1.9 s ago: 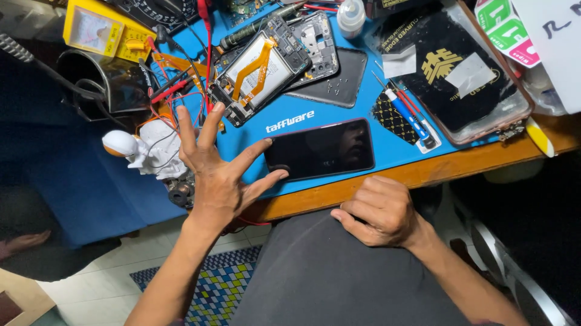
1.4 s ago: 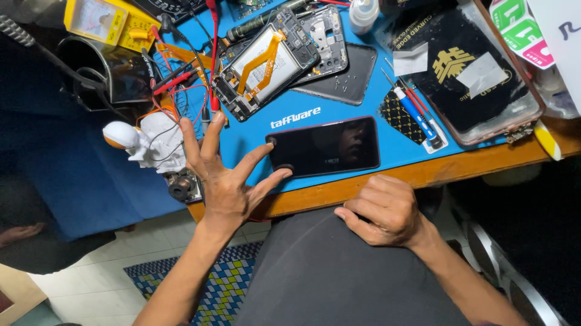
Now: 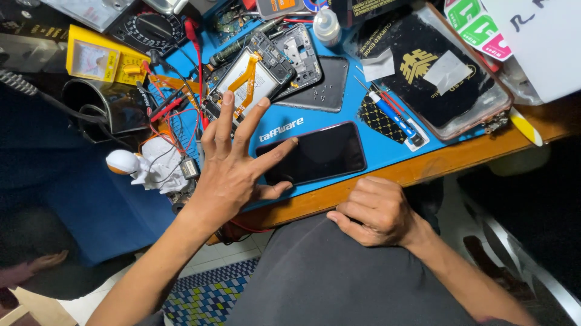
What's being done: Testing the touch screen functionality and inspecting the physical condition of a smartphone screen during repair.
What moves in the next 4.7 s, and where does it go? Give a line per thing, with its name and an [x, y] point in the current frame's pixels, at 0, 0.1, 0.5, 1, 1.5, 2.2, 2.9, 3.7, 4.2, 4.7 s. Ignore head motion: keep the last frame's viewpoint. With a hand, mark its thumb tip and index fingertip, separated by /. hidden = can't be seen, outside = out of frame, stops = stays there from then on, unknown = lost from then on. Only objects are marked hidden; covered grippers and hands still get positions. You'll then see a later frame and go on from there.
left hand: [298, 179]/[294, 139] [299, 179]/[297, 139] [300, 178]/[306, 138] [294, 182]/[317, 136] [297, 182]/[327, 134] [294, 174]/[293, 150] [304, 173]/[309, 144] [321, 201]/[306, 162] [329, 200]/[319, 157] [332, 200]/[325, 154]

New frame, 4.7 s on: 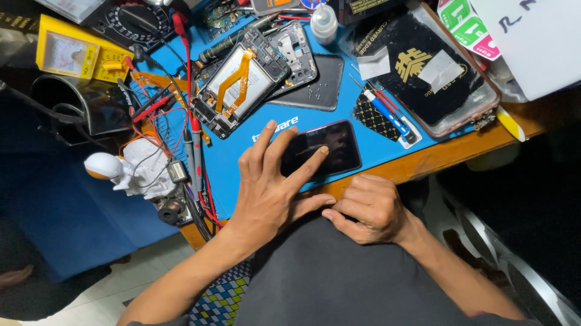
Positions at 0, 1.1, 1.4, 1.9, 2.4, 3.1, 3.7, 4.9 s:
left hand: [334, 197]/[326, 151] [325, 197]/[306, 152] [319, 193]/[302, 147] [334, 185]/[319, 141] [341, 186]/[329, 138] [347, 191]/[332, 139] [343, 195]/[325, 143] [337, 175]/[337, 144]

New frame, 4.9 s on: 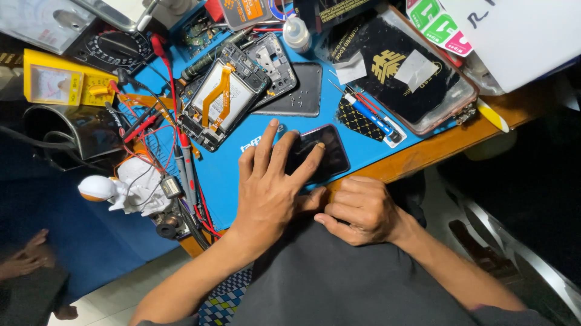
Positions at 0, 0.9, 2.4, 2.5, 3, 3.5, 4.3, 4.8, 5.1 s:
left hand: [324, 179]/[320, 149] [328, 184]/[306, 150] [336, 184]/[323, 146] [336, 181]/[324, 145] [341, 181]/[328, 140] [341, 178]/[329, 141] [331, 180]/[311, 147] [339, 178]/[322, 137] [337, 182]/[316, 142]

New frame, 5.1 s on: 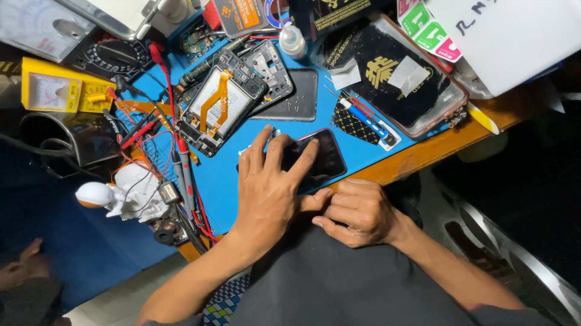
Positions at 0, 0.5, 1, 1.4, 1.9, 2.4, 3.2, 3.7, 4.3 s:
black smartphone with purple edge: [292, 163] [292, 163] [292, 163] [292, 163] [292, 163] [292, 163] [292, 163] [291, 171] [301, 192]
left hand: [334, 185]/[313, 146] [337, 188]/[318, 142] [339, 186]/[321, 142] [333, 192]/[318, 147] [338, 185]/[325, 145] [336, 197]/[318, 152] [334, 182]/[320, 144] [319, 186]/[303, 137] [330, 214]/[312, 162]
right hand: [313, 217]/[330, 218] [315, 216]/[338, 218] [314, 216]/[330, 218] [314, 217]/[336, 219] [314, 213]/[334, 217] [316, 212]/[341, 219] [314, 217]/[327, 219] [343, 166]/[347, 139] [333, 171]/[323, 159]

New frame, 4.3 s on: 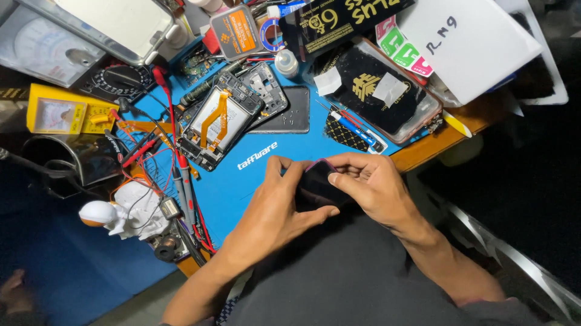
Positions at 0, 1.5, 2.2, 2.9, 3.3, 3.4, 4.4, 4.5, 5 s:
black smartphone with purple edge: [304, 197] [308, 212] [309, 206] [315, 213] stops
left hand: [333, 215]/[313, 168] [346, 227]/[323, 181] [328, 196]/[317, 184] [326, 185]/[331, 184] [311, 193]/[331, 182] [309, 194]/[330, 180] [318, 187]/[327, 183] [317, 183]/[327, 182] [309, 185]/[326, 179]
right hand: [333, 175]/[323, 165] [333, 182]/[330, 186] [341, 187]/[326, 155] [348, 189]/[336, 160] stops

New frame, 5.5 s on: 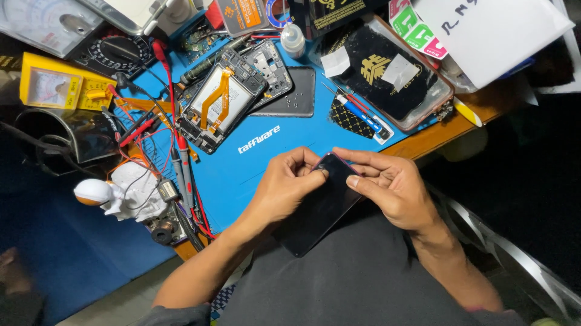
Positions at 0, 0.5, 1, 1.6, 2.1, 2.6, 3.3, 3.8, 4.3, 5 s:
left hand: [323, 179]/[326, 174] [325, 180]/[325, 175] [324, 171]/[332, 167] [324, 166]/[332, 165] [324, 163]/[331, 166] [326, 166]/[332, 167] [327, 170]/[331, 168] [329, 165]/[333, 167] [329, 174]/[332, 173] [325, 167]/[333, 169]

